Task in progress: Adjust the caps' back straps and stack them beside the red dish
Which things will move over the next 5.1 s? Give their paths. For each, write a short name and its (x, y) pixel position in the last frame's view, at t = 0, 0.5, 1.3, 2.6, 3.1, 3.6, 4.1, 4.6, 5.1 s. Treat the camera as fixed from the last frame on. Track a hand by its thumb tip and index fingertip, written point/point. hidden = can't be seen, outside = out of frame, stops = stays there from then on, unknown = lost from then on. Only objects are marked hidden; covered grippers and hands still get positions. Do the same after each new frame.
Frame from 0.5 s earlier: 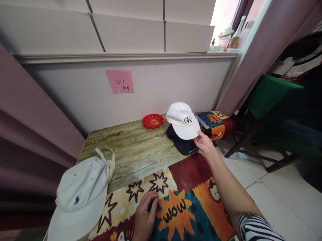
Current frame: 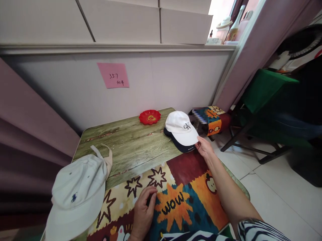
white cap with CK logo: (182, 128) (182, 134) (178, 134) stops
white cap with polo logo: (77, 194) (77, 194) (77, 194) (137, 182) (152, 183) (148, 181) (149, 178) (148, 183) (144, 183)
left hand: (156, 194)/(157, 194) (156, 195)/(158, 195) (121, 186)/(123, 182) (111, 180)/(109, 183) (122, 180)/(129, 184) (128, 173)/(130, 164) (129, 167)/(126, 165) (129, 168)/(133, 158) (122, 167)/(121, 159)
right hand: (196, 137)/(197, 137) (196, 143)/(198, 146) (190, 146)/(190, 150) (142, 154)/(137, 152) (152, 162)/(149, 157) (150, 172)/(148, 173) (149, 159)/(151, 158) (143, 156)/(144, 159) (134, 161)/(136, 164)

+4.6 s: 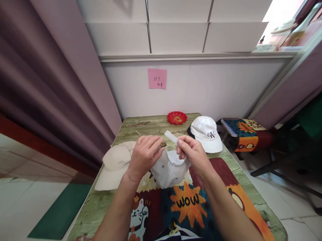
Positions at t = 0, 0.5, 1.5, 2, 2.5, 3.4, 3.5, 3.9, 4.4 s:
left hand: (162, 148)/(166, 142) (158, 145)/(157, 140) (157, 148)/(155, 145) (157, 149)/(156, 145) (160, 147)/(158, 144) (160, 147)/(157, 146) (160, 148)/(157, 146) (164, 151)/(161, 149) (165, 152)/(162, 149)
right hand: (178, 140)/(176, 144) (169, 142)/(168, 146) (166, 145)/(166, 149) (167, 145)/(167, 151) (165, 144)/(164, 150) (166, 148)/(166, 154) (167, 148)/(166, 154) (168, 149)/(168, 156) (168, 150)/(169, 157)

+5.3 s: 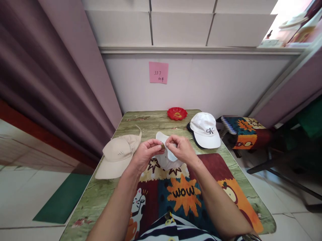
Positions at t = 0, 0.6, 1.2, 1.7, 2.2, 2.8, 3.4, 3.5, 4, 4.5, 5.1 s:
white cap with polo logo: (168, 157) (168, 157) (167, 155) (167, 157) (167, 160) (167, 159) (168, 160) (168, 158) (168, 159) (169, 169) (168, 173)
left hand: (164, 147)/(162, 145) (164, 147)/(162, 146) (163, 147)/(162, 145) (162, 148)/(161, 147) (162, 147)/(159, 145) (160, 144)/(156, 146) (166, 151)/(167, 150) (166, 150)/(165, 151) (162, 153)/(162, 153) (164, 162)/(164, 160) (162, 168)/(160, 165)
right hand: (168, 144)/(167, 147) (167, 146)/(169, 149) (167, 146)/(168, 148) (167, 146)/(169, 150) (162, 150)/(160, 145) (165, 150)/(162, 146) (168, 154)/(164, 145) (170, 153)/(167, 146) (177, 150)/(177, 155) (169, 163)/(170, 164) (167, 165)/(169, 167)

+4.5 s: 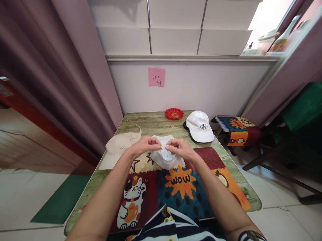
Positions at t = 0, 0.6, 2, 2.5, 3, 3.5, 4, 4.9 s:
white cap with polo logo: (166, 154) (163, 161) (152, 172) (157, 159) (164, 137) (201, 108) (198, 114) (198, 123)
right hand: (166, 148)/(166, 150) (164, 151)/(166, 154) (177, 147)/(163, 152) (176, 164)/(170, 162) (176, 147)/(174, 142) (204, 124)/(205, 122) (204, 129)/(206, 127) (192, 147)/(193, 148)

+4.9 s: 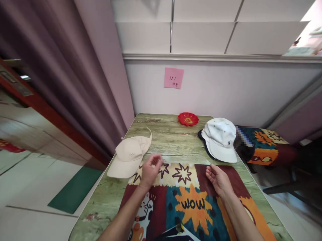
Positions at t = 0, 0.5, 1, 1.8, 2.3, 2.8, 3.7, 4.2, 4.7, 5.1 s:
beige cap: (129, 156) hidden hidden (178, 163) (179, 163) (176, 165) (176, 164) (173, 157) (177, 156) (177, 156)
right hand: (210, 165)/(211, 166) (187, 161)/(187, 162) (176, 152)/(173, 155) (197, 139)/(194, 136) (204, 144)/(201, 147) (201, 142)/(195, 141) (178, 145)/(178, 147) (176, 142)/(174, 142) (188, 138)/(185, 139) (184, 142)/(184, 147)

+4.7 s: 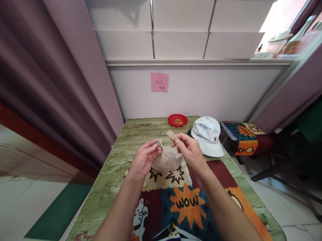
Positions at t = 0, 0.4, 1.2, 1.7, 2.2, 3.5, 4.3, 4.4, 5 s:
left hand: (158, 146)/(156, 142) (162, 147)/(160, 143) (164, 150)/(162, 147) (165, 154)/(162, 152) (165, 155)/(163, 153) (167, 156)/(164, 155) (166, 155)/(162, 157) (166, 155)/(162, 157) (164, 156)/(163, 151)
right hand: (174, 140)/(171, 141) (171, 144)/(172, 149) (170, 148)/(170, 152) (172, 152)/(170, 153) (172, 154)/(171, 157) (169, 157)/(168, 157) (167, 157)/(166, 150) (166, 158)/(164, 150) (169, 158)/(168, 154)

